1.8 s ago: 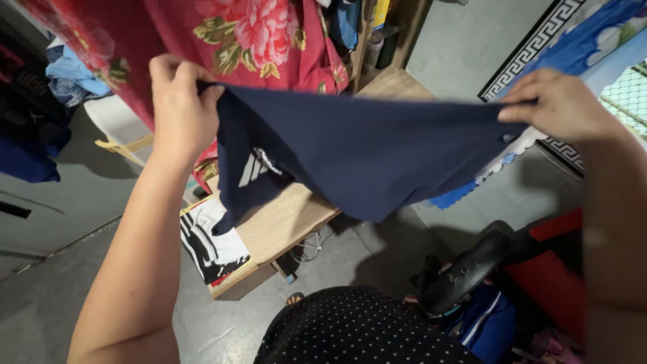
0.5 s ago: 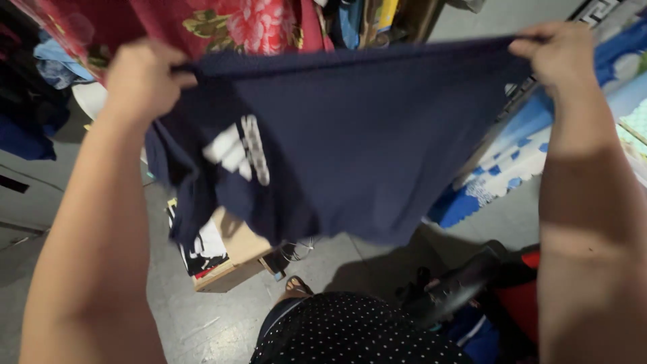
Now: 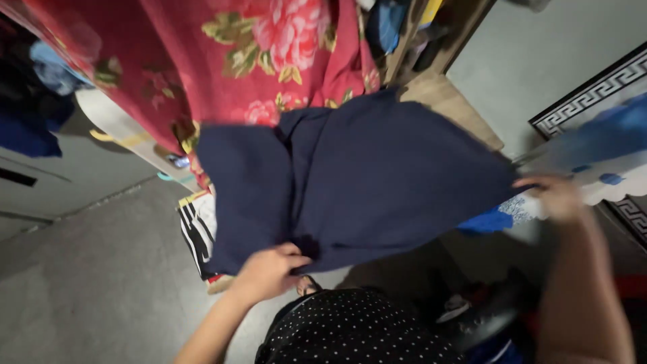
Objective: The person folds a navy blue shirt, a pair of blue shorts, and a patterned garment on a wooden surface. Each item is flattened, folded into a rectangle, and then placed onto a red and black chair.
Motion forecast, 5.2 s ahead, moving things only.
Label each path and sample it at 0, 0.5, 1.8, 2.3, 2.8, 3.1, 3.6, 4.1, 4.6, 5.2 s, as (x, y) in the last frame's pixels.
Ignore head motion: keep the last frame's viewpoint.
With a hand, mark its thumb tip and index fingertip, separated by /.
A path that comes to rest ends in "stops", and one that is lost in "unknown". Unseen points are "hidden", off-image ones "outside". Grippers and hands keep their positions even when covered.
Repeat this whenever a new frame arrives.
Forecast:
navy blue Adidas shirt: (349, 182) (345, 177) (335, 204) (331, 194) (324, 201) (325, 212) (339, 208) (371, 188) (347, 179) (342, 179)
left hand: (304, 282)/(307, 263) (297, 224)/(272, 197) (198, 209)/(207, 209) (166, 213)/(178, 211) (143, 216)/(153, 214) (140, 234)/(140, 220) (174, 236)/(159, 231) (176, 241)/(168, 232) (290, 170)/(271, 160) (318, 168)/(307, 173)
right hand: (527, 193)/(518, 186) (414, 155)/(423, 142) (409, 101)/(416, 104) (471, 119)/(465, 115) (512, 115)/(507, 102) (522, 146)/(518, 141) (534, 159)/(536, 155) unknown

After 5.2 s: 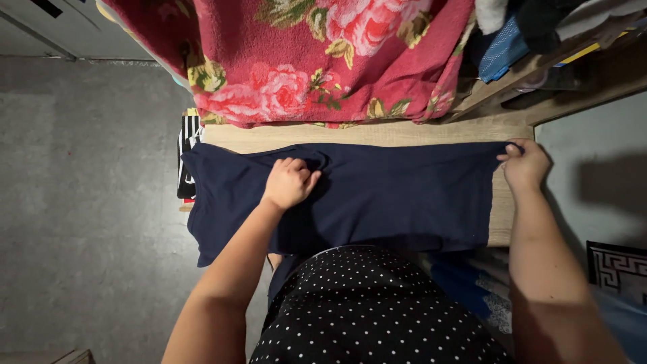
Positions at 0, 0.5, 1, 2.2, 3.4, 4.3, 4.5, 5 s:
navy blue Adidas shirt: (344, 197) (348, 190) (347, 186) (341, 215) (341, 218) (341, 205) (343, 205) (344, 200)
left hand: (320, 177)/(307, 176) (313, 122)/(302, 124) (306, 119)/(298, 117) (207, 155)/(193, 153) (179, 158)/(185, 154) (288, 173)/(289, 163) (315, 184)/(316, 173) (300, 203)/(301, 173)
right hand: (509, 146)/(508, 143) (508, 140)/(509, 137) (494, 129)/(499, 127) (480, 186)/(483, 196) (490, 185)/(498, 187) (473, 179)/(499, 156) (480, 174)/(501, 154) (487, 193)/(502, 188)

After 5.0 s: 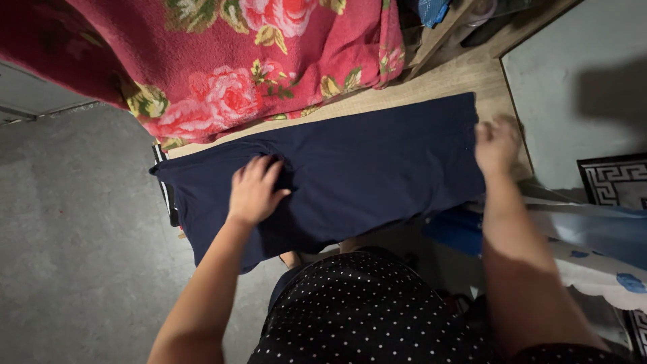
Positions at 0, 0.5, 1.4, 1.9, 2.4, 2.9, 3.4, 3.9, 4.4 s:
navy blue Adidas shirt: (329, 177) (334, 175) (335, 182) (335, 183) (335, 163) (330, 166) (340, 168) stops
left hand: (285, 192)/(276, 162) (208, 239)/(208, 247) (189, 244)/(185, 254) (179, 260)/(170, 245) (190, 213)/(187, 210) (189, 209)/(177, 202) (309, 171)/(308, 157) (301, 163)/(305, 153) (299, 159)/(300, 152)
right hand: (481, 130)/(496, 120) (485, 187)/(468, 192) (479, 215)/(486, 220) (514, 186)/(514, 178) (475, 153)/(485, 150) (463, 146)/(480, 139) (433, 149)/(440, 130) (444, 130)/(448, 126) (481, 133)/(474, 124)

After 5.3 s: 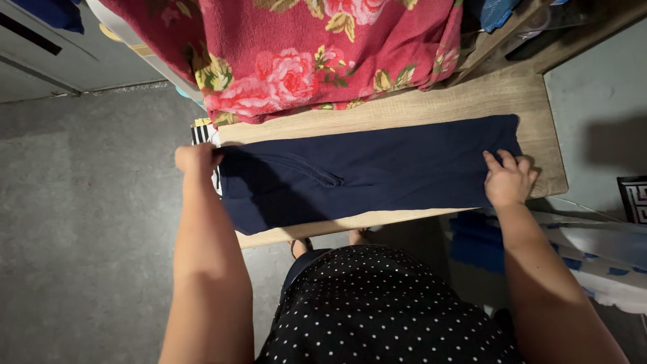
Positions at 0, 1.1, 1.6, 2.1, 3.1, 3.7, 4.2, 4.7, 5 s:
navy blue Adidas shirt: (364, 172) (357, 172) (361, 172) (368, 177) (372, 181) (423, 165) (404, 171) (359, 173) (353, 174)
left hand: (212, 147)/(206, 151) (194, 150)/(186, 149) (342, 198)/(345, 170) (351, 181)/(356, 167) (216, 215)/(202, 213) (402, 203)/(404, 165) (357, 164)/(361, 148) (308, 182)/(298, 151) (298, 186)/(273, 159)
right hand: (491, 170)/(484, 157) (336, 189)/(332, 182) (430, 156)/(436, 144) (515, 158)/(524, 153) (505, 169)/(514, 178) (600, 132)/(608, 123) (472, 137)/(491, 115) (364, 194)/(364, 168) (426, 184)/(445, 162)

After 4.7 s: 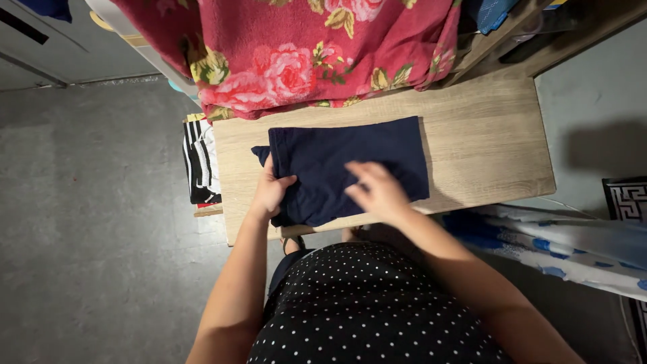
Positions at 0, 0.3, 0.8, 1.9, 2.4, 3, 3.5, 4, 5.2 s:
navy blue Adidas shirt: (346, 170) (341, 171) (346, 165) (341, 161) (342, 168) (336, 173) (341, 172) (358, 124) (348, 167)
left hand: (295, 178)/(286, 148) (285, 183)/(262, 156) (378, 134)/(377, 113) (414, 131)/(406, 106) (375, 209)/(381, 199) (354, 195)/(348, 162) (283, 153)/(261, 118) (261, 148)/(260, 132) (298, 142)/(268, 121)
right hand: (350, 190)/(350, 165) (412, 182)/(431, 160) (418, 188)/(423, 198) (429, 198)/(439, 197) (422, 205)/(425, 200) (365, 185)/(364, 160) (396, 140)/(409, 127) (444, 137)/(444, 103) (407, 139)/(426, 124)

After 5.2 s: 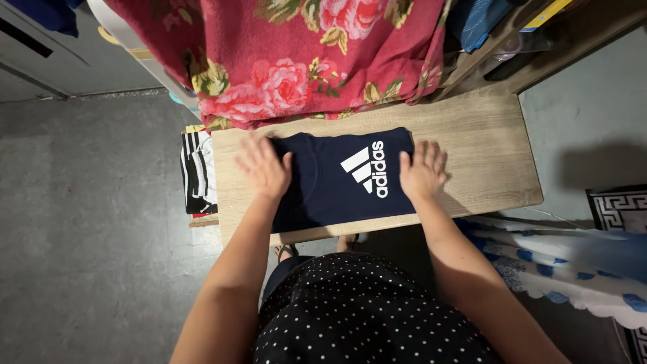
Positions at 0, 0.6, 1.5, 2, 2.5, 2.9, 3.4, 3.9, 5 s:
navy blue Adidas shirt: (342, 180) (346, 181) (330, 213) (286, 236) (237, 294) (184, 250) (193, 147) (215, 133) (215, 145)
left hand: (293, 155)/(265, 133) (310, 160)/(277, 129) (273, 207)/(258, 185) (227, 216)/(232, 209) (203, 247)/(219, 225) (165, 202)/(177, 188) (179, 100)/(199, 86) (217, 140)/(233, 118) (171, 257)/(195, 239)
right hand: (399, 153)/(417, 140) (397, 145)/(415, 129) (398, 226)/(401, 224) (348, 258)/(347, 249) (286, 332)/(307, 303) (216, 295)/(244, 275) (199, 193)/(225, 190) (226, 174)/(236, 174) (220, 258)/(220, 258)

